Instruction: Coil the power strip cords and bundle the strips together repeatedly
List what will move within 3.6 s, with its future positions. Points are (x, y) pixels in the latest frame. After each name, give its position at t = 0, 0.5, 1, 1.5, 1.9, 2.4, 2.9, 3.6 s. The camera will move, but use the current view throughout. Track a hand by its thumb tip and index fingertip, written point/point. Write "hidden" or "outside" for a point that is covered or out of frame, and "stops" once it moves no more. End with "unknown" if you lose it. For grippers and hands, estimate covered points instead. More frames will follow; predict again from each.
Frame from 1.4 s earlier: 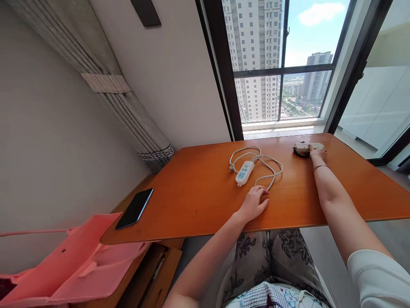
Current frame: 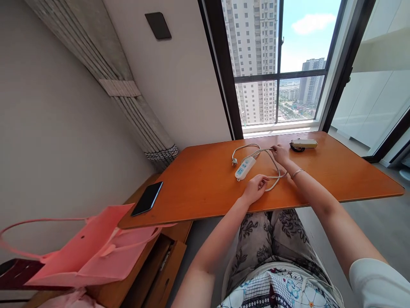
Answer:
white power strip with blue sockets and white cord: (245, 168) (264, 178) (257, 191) (255, 191) (263, 194) (265, 195) (265, 196) (255, 196)
left hand: (266, 183)/(269, 181) (263, 162)/(266, 165) (254, 166)/(256, 172) (248, 161)/(249, 167) (261, 177)/(258, 172) (245, 164)/(249, 170) (246, 170)/(254, 174) (241, 174)/(238, 171)
right hand: (272, 150)/(270, 150) (272, 153)/(267, 151) (276, 167)/(275, 166) (294, 158)/(286, 160) (299, 151)/(291, 155) (299, 150)/(291, 154) (296, 149)/(288, 153) (273, 186)/(269, 177)

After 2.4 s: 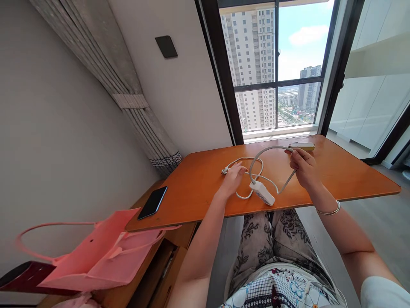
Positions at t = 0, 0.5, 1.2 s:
white power strip with blue sockets and white cord: (263, 192) (263, 193) (254, 195)
left hand: (245, 166)/(249, 172) (245, 171)/(254, 175) (240, 172)/(237, 170)
right hand: (292, 150)/(286, 155) (290, 149)/(283, 153) (272, 186)/(268, 177)

